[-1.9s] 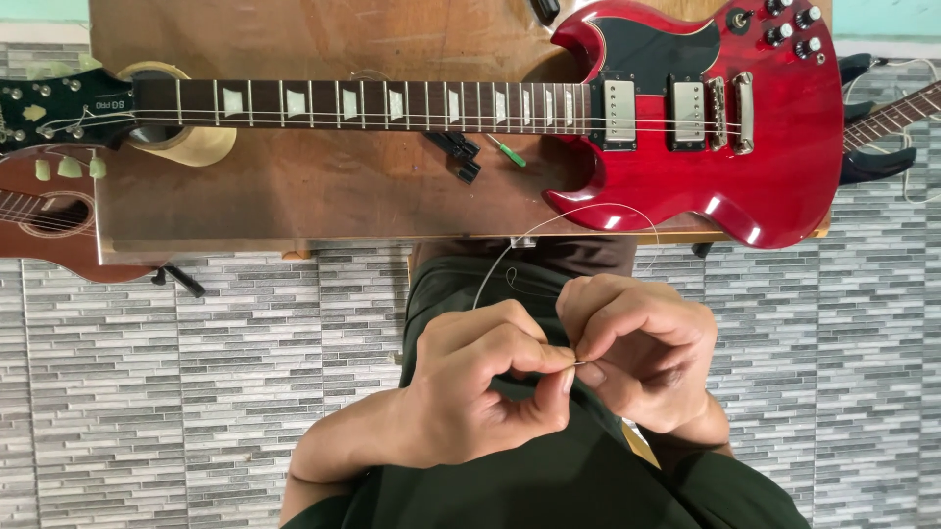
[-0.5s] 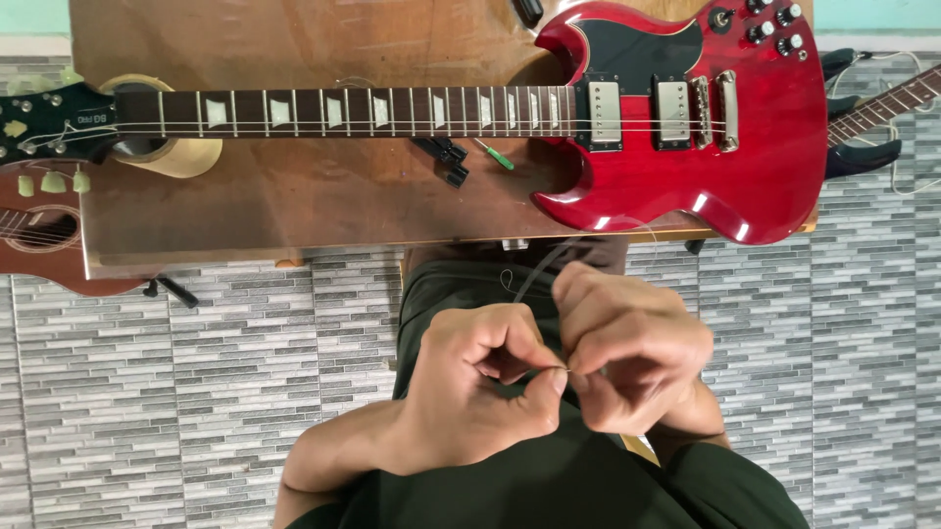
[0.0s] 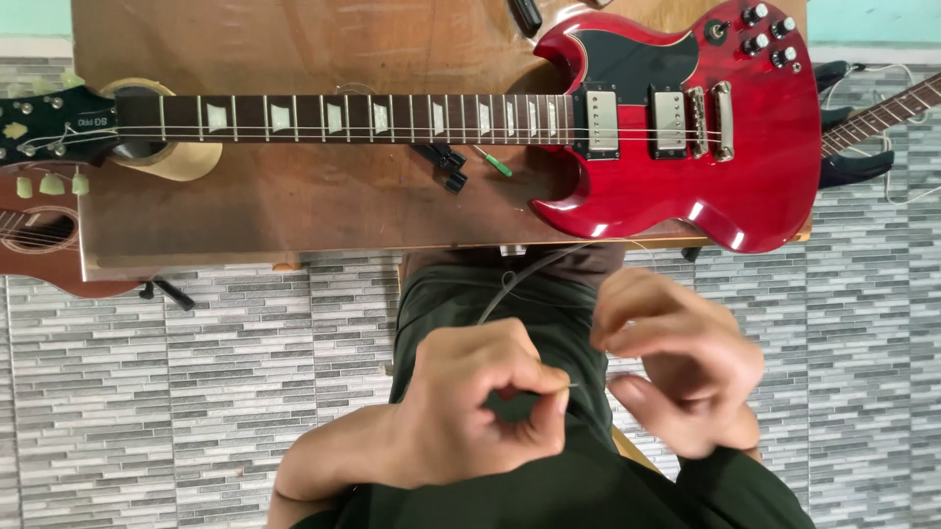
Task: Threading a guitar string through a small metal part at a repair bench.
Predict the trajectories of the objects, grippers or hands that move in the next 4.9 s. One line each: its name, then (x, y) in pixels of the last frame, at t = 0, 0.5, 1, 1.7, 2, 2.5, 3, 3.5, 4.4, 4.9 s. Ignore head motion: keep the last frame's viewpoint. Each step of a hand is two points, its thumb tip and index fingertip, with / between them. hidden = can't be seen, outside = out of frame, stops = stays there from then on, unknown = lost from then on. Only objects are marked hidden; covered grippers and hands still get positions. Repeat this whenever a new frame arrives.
thin metal guitar string: (547, 260) (540, 204) (526, 204) (529, 211) (526, 223) (526, 199) (521, 203) (531, 225) (538, 212) (517, 221)
left hand: (563, 387)/(553, 388) (570, 386)/(576, 396) (577, 373)/(550, 409) (556, 334)/(535, 346) (569, 362)/(556, 363) (561, 357)/(556, 376) (564, 330)/(556, 339) (569, 357)/(558, 355) (571, 369)/(568, 362) (571, 372)/(560, 361)
right hand: (615, 382)/(608, 357) (608, 401)/(600, 397) (597, 398)/(603, 395) (592, 405)/(603, 392) (599, 377)/(588, 346) (582, 371)/(606, 362) (581, 317)/(592, 340) (605, 374)/(588, 333) (591, 351)/(595, 338) (619, 353)/(631, 343)

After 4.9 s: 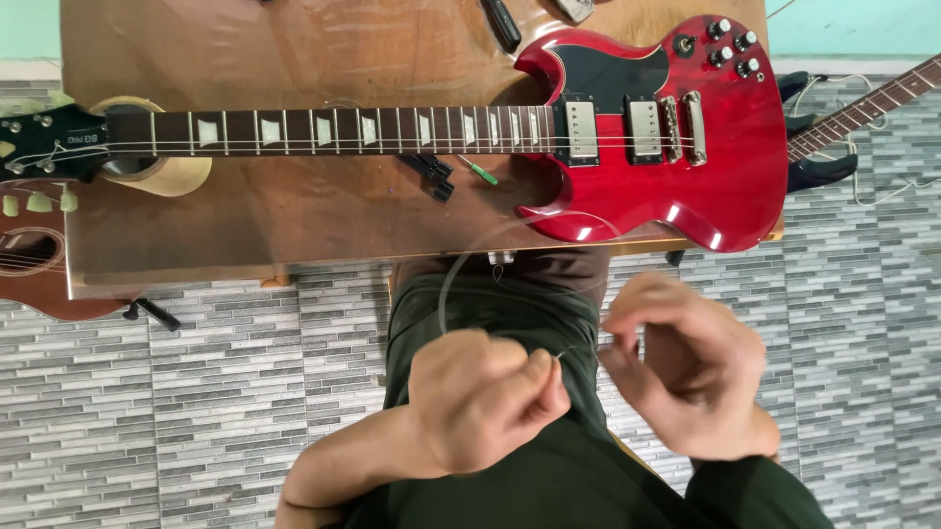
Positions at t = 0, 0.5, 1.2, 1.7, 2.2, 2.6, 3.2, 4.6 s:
thin metal guitar string: (500, 228) (471, 176) (499, 203) (569, 281) (561, 269) (567, 231) (577, 261) (568, 266)
left hand: (556, 370)/(545, 359) (576, 378)/(553, 415) (605, 416)/(589, 413) (602, 449)/(577, 450) (596, 422)/(573, 417) (598, 404)/(578, 397) (588, 406)/(557, 408) (591, 407)/(561, 407)
right hand: (601, 350)/(611, 340) (597, 390)/(604, 390) (610, 396)/(626, 401) (616, 440)/(630, 429) (670, 357)/(654, 376) (613, 407)/(610, 393) (602, 406)/(603, 394) (605, 412)/(619, 410)

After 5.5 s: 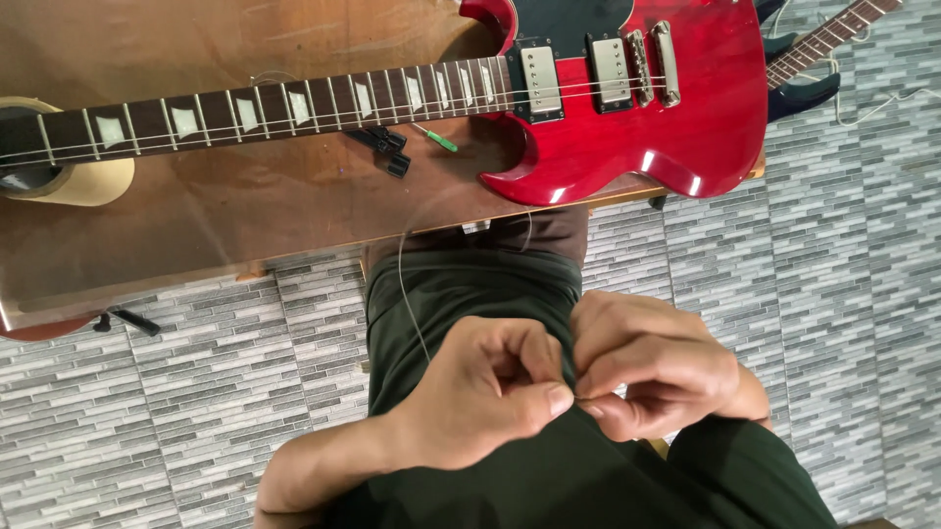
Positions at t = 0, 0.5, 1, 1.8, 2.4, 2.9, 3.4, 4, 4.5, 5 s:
thin metal guitar string: (403, 250) (398, 267) (380, 275) (398, 273) (388, 268) (403, 270) (389, 273) (377, 298) (390, 271) (388, 298)
left hand: (571, 396)/(534, 401) (567, 412)/(532, 413) (571, 404)/(547, 409) (564, 378)/(536, 390) (572, 386)/(551, 388) (558, 395)/(534, 397) (564, 383)/(539, 386) (552, 364)/(527, 376) (535, 326)/(517, 344) (557, 344)/(539, 350)
right hand: (594, 414)/(584, 392) (625, 381)/(608, 358) (584, 409)/(589, 396) (609, 390)/(576, 355) (580, 377)/(588, 375) (580, 372)/(576, 332) (579, 377)/(572, 345) (579, 395)/(573, 391) (562, 389)/(557, 362) (572, 345)/(570, 337)

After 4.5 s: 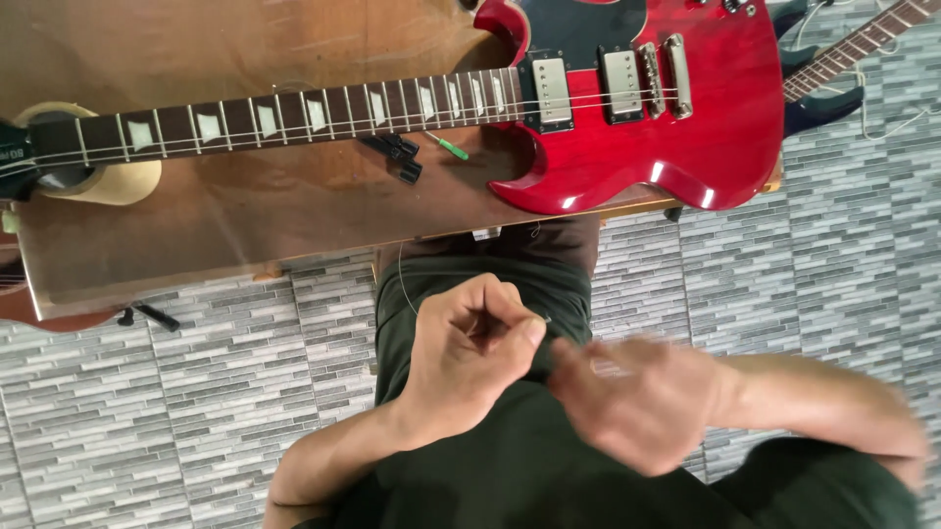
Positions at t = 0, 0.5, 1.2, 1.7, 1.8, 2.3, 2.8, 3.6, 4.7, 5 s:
thin metal guitar string: (400, 264) (397, 290) (385, 314) (443, 281) (435, 276) (423, 283) (413, 280) (504, 254) (505, 287) (526, 367)
left hand: (540, 324)/(522, 341) (562, 343)/(543, 347) (543, 320)/(535, 332) (581, 394)/(559, 395) (576, 395)/(555, 397) (555, 411)/(534, 412) (558, 377)/(534, 383) (533, 328)/(530, 314) (517, 380)/(518, 375) (513, 369)/(513, 366)
right hand: (566, 388)/(562, 362) (576, 344)/(574, 335) (565, 324)/(574, 317) (597, 384)/(602, 375) (592, 387)/(596, 377) (575, 412)/(583, 393) (578, 338)/(565, 330) (539, 331)/(533, 310) (526, 380)/(534, 364) (520, 370)/(541, 367)

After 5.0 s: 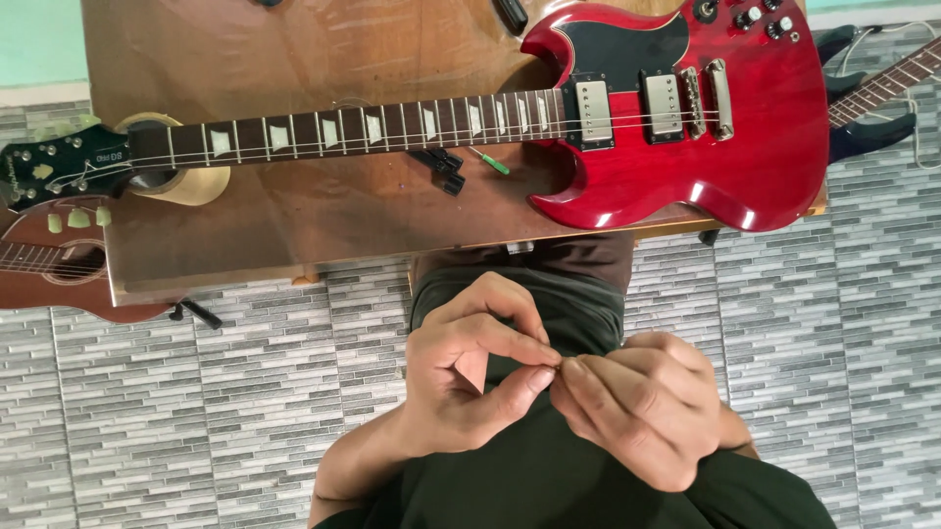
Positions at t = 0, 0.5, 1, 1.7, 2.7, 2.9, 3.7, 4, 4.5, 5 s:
thin metal guitar string: (560, 366) (549, 375) (561, 276) (542, 356) (495, 279) (514, 339) (561, 288) (563, 295) (555, 307) (542, 315)
left hand: (548, 366)/(549, 362) (541, 377)/(539, 379) (538, 377)/(538, 379) (533, 355)/(530, 355) (476, 292)/(484, 292) (478, 315)/(485, 306) (489, 415)/(492, 414) (503, 392)/(507, 382) (512, 368)/(518, 369) (511, 383)/(515, 393)
right hand: (552, 371)/(574, 369) (555, 374)/(536, 383) (558, 387)/(553, 366) (564, 354)/(560, 352) (499, 287)/(499, 290) (499, 293)/(500, 293) (513, 401)/(533, 411) (541, 384)/(553, 373) (540, 374)/(547, 362) (534, 372)/(542, 357)

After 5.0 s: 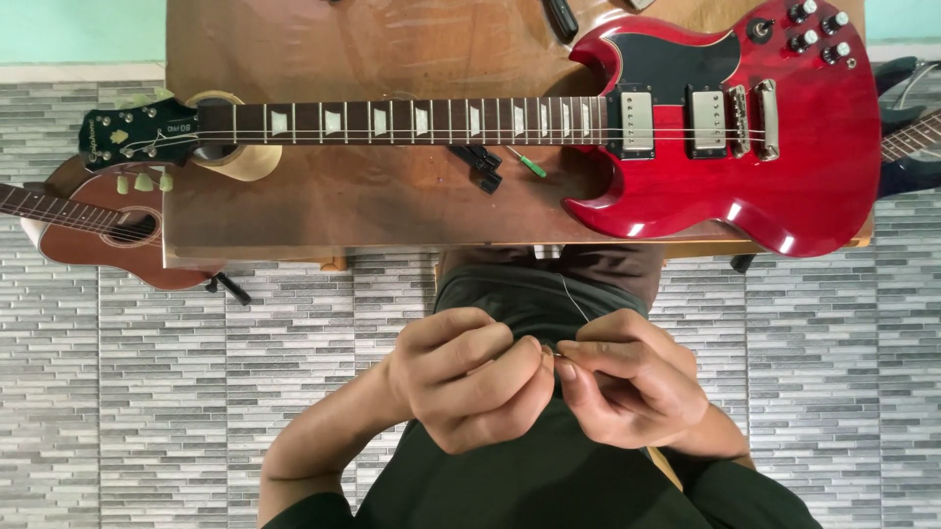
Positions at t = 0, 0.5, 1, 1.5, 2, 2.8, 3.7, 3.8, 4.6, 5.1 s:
thin metal guitar string: (573, 301) (542, 347) (573, 296) (582, 347) (578, 289) (576, 287) (589, 294) (596, 299) (563, 349) (562, 345)
left hand: (539, 360)/(541, 371) (521, 350)/(524, 348) (530, 385)/(539, 382) (543, 362)/(537, 363) (514, 372)/(509, 379) (538, 375)/(544, 369) (487, 408)/(485, 394) (490, 419)/(486, 402) (544, 338)/(554, 336) (552, 327)/(544, 341)
right hand: (559, 357)/(568, 344) (557, 368)/(561, 369) (560, 360)/(570, 360) (554, 349)/(567, 355) (552, 379)/(544, 370) (557, 363)/(565, 363) (537, 405)/(515, 405) (538, 424)/(512, 419) (573, 354)/(570, 361) (569, 348)/(565, 350)

